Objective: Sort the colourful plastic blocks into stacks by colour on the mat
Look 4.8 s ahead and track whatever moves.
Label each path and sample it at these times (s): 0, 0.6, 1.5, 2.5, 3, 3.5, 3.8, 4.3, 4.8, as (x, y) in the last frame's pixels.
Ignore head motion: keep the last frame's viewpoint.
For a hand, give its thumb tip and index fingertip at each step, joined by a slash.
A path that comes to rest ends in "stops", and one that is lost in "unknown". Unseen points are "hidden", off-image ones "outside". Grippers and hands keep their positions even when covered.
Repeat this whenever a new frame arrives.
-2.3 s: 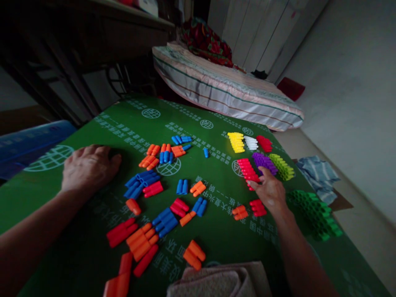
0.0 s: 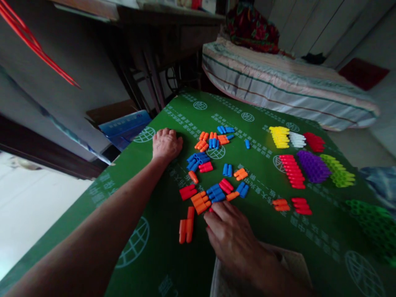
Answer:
thin red block stick: (211, 210) (256, 204) (252, 201) (300, 180) (299, 180) (298, 181) (298, 181) hidden hidden
wide red block cluster: (301, 206) (301, 206) (301, 206) (301, 206) (301, 206) (301, 206) (301, 206) (299, 198) (300, 201)
right hand: (211, 226)/(208, 228) (269, 209)/(252, 204) (260, 205)/(251, 197) (296, 179)/(314, 167) (294, 178)/(312, 166) (303, 185)/(313, 175) (306, 202)/(312, 195) (298, 204)/(298, 197) (298, 206)/(298, 201)

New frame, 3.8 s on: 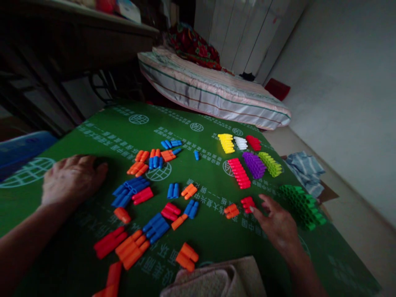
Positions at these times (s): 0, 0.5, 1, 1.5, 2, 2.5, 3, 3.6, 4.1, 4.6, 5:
wide red block cluster: (248, 205) (248, 204) (250, 206) (251, 209) (252, 209) (250, 201) (242, 161) (238, 162) stops
left hand: (105, 163)/(94, 162) (105, 164)/(94, 163) (106, 167)/(96, 165) (103, 170)/(97, 165) (104, 171)/(97, 168) (101, 167)/(93, 163) (102, 164)/(91, 162) stops
right hand: (254, 206)/(259, 196) (250, 210)/(249, 201) (250, 212)/(250, 205) (250, 215)/(251, 207) (251, 217)/(252, 209) (250, 208)/(253, 197) (240, 166)/(243, 156) (237, 165)/(240, 157) stops

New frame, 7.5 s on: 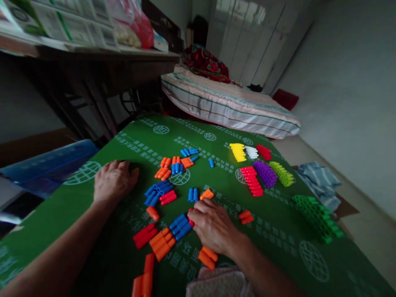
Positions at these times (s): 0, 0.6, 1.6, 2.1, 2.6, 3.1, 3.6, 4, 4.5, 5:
red block cluster: (191, 221) (258, 179) (257, 179) hidden hidden hidden hidden hidden hidden hidden
red block pair: (168, 197) (168, 197) (168, 197) (168, 197) (167, 203) (180, 206) (270, 193) (261, 186) stops
right hand: (196, 224)/(192, 226) (256, 180)/(260, 173) (257, 174)/(262, 169) (241, 181)/(239, 178) (173, 211)/(171, 209) (182, 209)/(180, 206) (267, 195)/(271, 187) (259, 188)/(264, 177) (257, 186)/(262, 175) (255, 187)/(261, 176)

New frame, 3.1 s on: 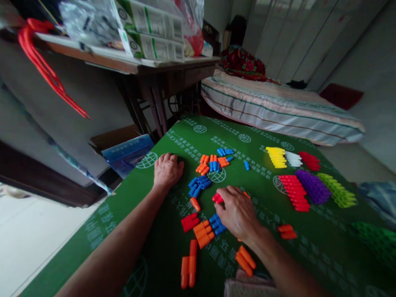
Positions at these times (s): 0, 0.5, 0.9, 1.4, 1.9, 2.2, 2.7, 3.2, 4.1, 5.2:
red block pair: (218, 198) (319, 206) (306, 196) (304, 196) (304, 196) (303, 195) hidden hidden hidden hidden
long red block cluster: (190, 222) (190, 222) (190, 222) (190, 222) (190, 222) (190, 222) (190, 222) (198, 216) (261, 202) (301, 180)
right hand: (221, 201)/(218, 198) (315, 207)/(320, 200) (304, 198)/(311, 187) (301, 195)/(308, 184) (298, 196)/(307, 185) (304, 196)/(310, 187) (216, 225)/(208, 225) (203, 218)/(199, 213) (260, 203)/(263, 203) (299, 181)/(301, 172)

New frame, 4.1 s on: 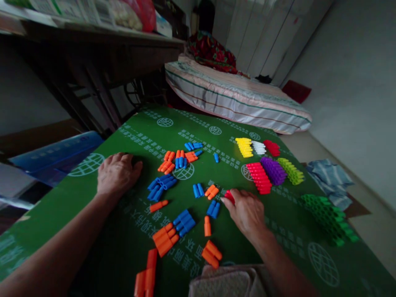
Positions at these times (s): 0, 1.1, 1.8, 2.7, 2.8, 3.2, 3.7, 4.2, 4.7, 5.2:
long red block cluster: (229, 196) (264, 169) (262, 171) (264, 175) (264, 175) hidden hidden hidden hidden hidden
thin orange block stick: (207, 226) (207, 226) (207, 226) (207, 226) (207, 226) (207, 226) (207, 226) (207, 226) (207, 226) (220, 237)
small blue block cluster: (181, 163) (181, 163) (181, 163) (181, 163) (181, 163) (181, 163) (181, 163) (185, 177) (189, 193) (195, 211)
left hand: (141, 162)/(132, 159) (141, 160)/(131, 158) (141, 160)/(131, 159) (140, 162)/(133, 159) (139, 163)/(133, 160) (143, 165)/(138, 160) (183, 174)/(178, 160) (202, 176)/(197, 162) (207, 210)/(205, 193) (203, 267)/(201, 235)
right hand: (228, 197)/(232, 196) (262, 170)/(264, 162) (259, 171)/(262, 161) (268, 187)/(267, 181) (262, 204)/(260, 197) (262, 241)/(261, 227) (254, 243)/(257, 224) (253, 243)/(253, 229) (255, 241)/(255, 228) (257, 236)/(256, 226)

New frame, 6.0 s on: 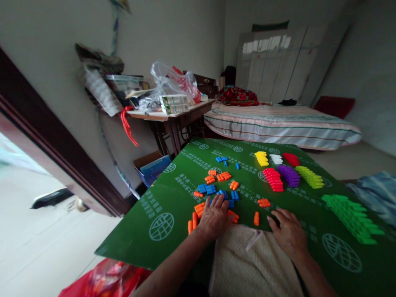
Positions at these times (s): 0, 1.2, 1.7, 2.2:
left hand: (232, 217)/(230, 204) (207, 225)/(207, 207) unknown

